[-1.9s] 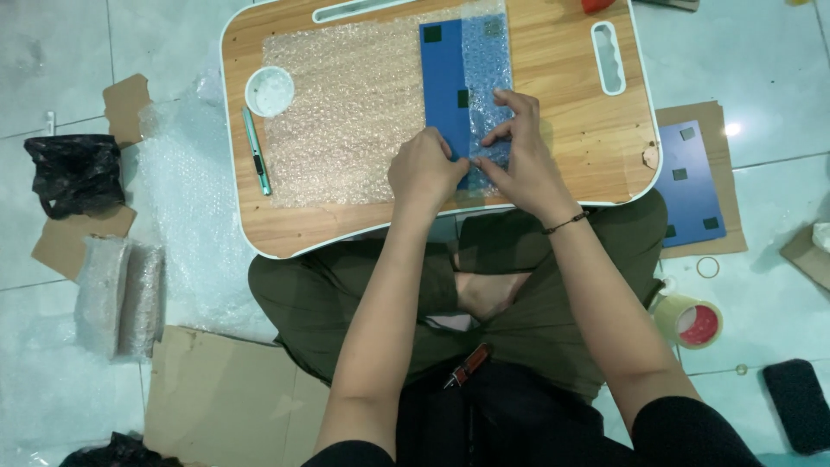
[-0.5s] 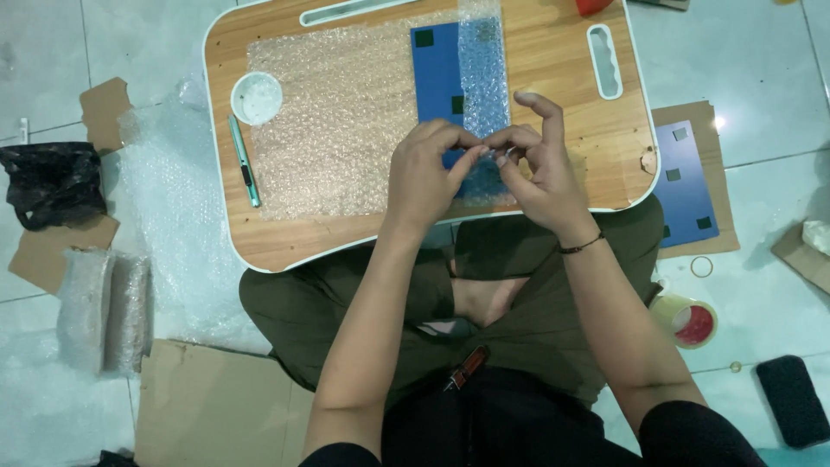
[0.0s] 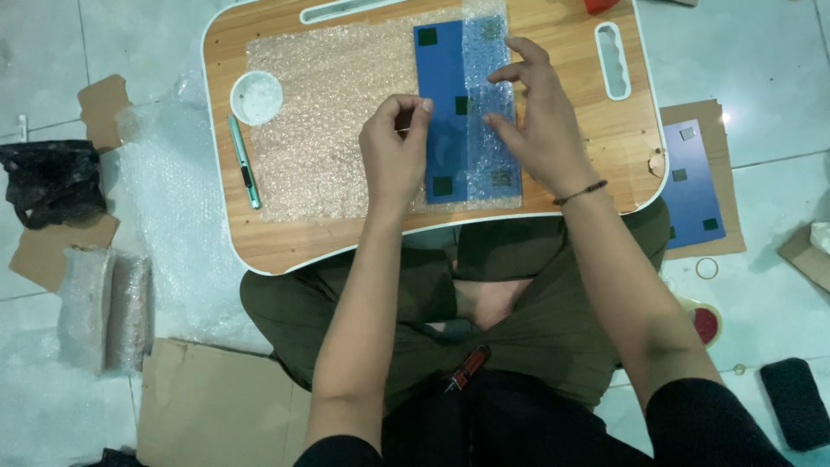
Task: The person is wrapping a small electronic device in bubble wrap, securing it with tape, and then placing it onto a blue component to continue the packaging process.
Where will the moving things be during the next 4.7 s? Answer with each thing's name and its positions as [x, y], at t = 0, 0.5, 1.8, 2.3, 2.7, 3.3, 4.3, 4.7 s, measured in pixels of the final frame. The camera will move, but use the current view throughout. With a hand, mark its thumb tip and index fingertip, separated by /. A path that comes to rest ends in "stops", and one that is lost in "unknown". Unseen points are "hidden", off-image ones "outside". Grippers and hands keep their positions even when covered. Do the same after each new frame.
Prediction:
left hand: [429, 108]/[429, 111] [445, 102]/[444, 107] [458, 110]/[454, 131] [455, 112]/[451, 126] [458, 114]/[448, 130] [422, 110]/[418, 118] [481, 40]/[472, 45] [440, 19]/[446, 32]
right hand: [486, 123]/[497, 64] [475, 136]/[484, 52] [476, 124]/[487, 52] [474, 116]/[487, 42] [473, 115]/[480, 46] [471, 118]/[485, 45] [511, 63]/[476, 50] [488, 68]/[480, 51]

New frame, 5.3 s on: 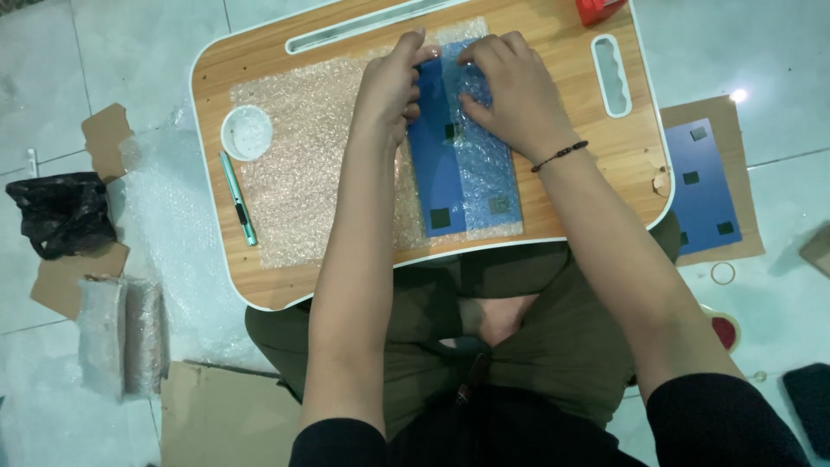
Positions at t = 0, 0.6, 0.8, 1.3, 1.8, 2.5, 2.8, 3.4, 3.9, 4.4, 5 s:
clear bubble wrap sheet: [376, 148] [374, 148] [375, 146] [375, 145] [376, 147] [372, 158] stops
left hand: [413, 31]/[435, 53] [417, 33]/[435, 56] [426, 42]/[429, 81] [430, 59]/[411, 70] [397, 66]/[395, 71] [205, 311]/[200, 301] [228, 306]/[228, 294] [232, 305]/[233, 286] [221, 318]/[213, 298] [228, 323]/[218, 309] [302, 248]/[287, 259]
right hand: [468, 95]/[463, 61] [469, 93]/[453, 58] [470, 95]/[455, 62] [469, 95]/[451, 61] [458, 94]/[443, 55] [468, 80]/[453, 47] [485, 70]/[467, 45] [478, 68]/[472, 45] [488, 63]/[479, 42] [498, 68]/[495, 43] [429, 174]/[505, 91]

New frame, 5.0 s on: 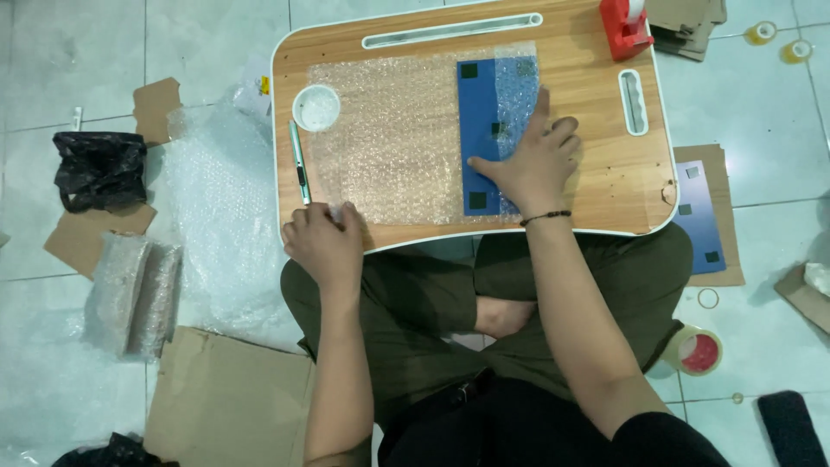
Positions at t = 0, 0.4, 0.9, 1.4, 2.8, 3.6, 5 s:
flat blue device with white face: [501, 136] [505, 130] [520, 131] [527, 137] [511, 136] [500, 169] [492, 167]
clear bubble wrap sheet: [425, 139] [427, 133] [438, 141] [512, 114] [549, 131] [492, 138] [486, 138]
left hand: [349, 207]/[334, 216] [341, 205]/[326, 195] [331, 196]/[320, 176] [530, 81]/[529, 22] [522, 142]/[524, 113] [437, 173]/[376, 133] [423, 141]/[399, 133]
right hand: [473, 158]/[549, 94] [484, 141]/[556, 88] [548, 134]/[558, 116] [552, 141]/[560, 122] [559, 165]/[567, 132] [555, 153]/[571, 130] [545, 137]/[574, 125]

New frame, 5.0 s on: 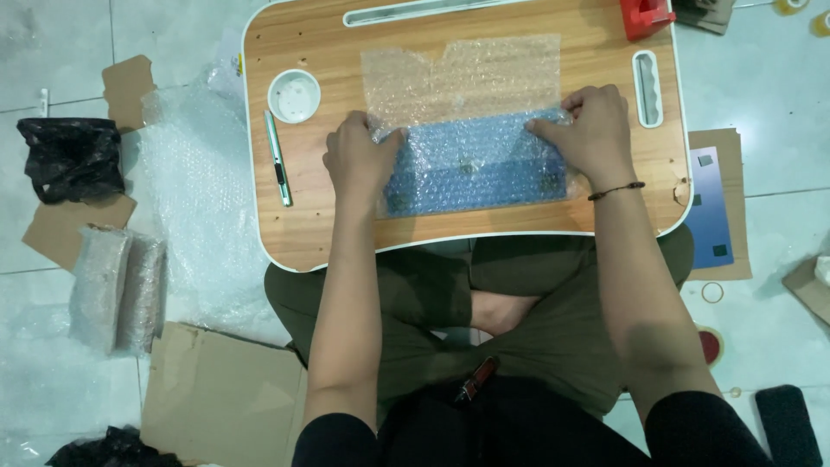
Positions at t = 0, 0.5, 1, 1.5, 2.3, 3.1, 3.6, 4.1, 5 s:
clear bubble wrap sheet: [469, 130] [473, 131] [470, 128] [490, 157] [481, 151] stops
left hand: [399, 136]/[374, 126] [397, 148]/[385, 150] [394, 142]/[385, 141] [395, 206]/[407, 185] [413, 164]/[395, 159] [402, 145]/[409, 134] [466, 180]/[457, 141] [488, 187]/[470, 138] [446, 163]/[466, 140]
right hand: [534, 128]/[567, 114] [542, 121]/[563, 113] [557, 117]/[579, 85] [577, 184]/[617, 113] [550, 154]/[562, 149] [555, 137]/[545, 115] [544, 137]/[542, 141] [528, 162]/[528, 118] [458, 230]/[474, 194]

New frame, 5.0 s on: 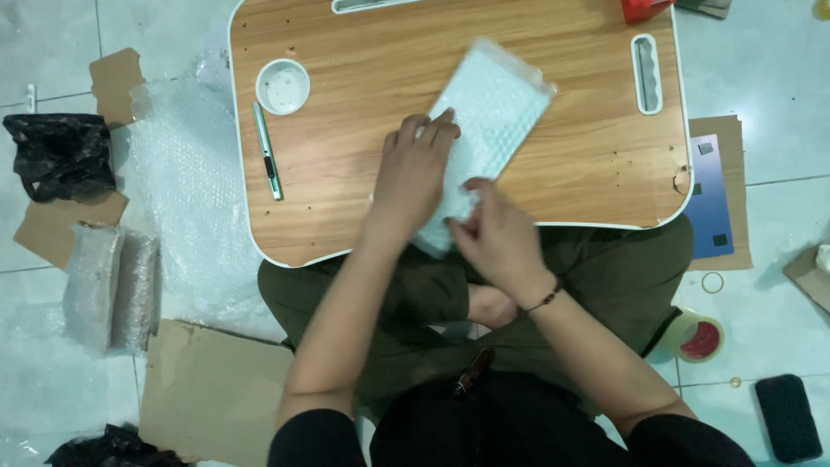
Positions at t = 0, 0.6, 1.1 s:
flat blue device with white face: [469, 144] [452, 137] [440, 118]
clear bubble wrap sheet: [469, 144] [452, 137] [440, 118]
left hand: [437, 158]/[456, 134] [457, 201]/[454, 152] [426, 170]/[442, 140]
right hand: [450, 227]/[466, 189] [501, 167]/[493, 130] [476, 157]/[486, 134]

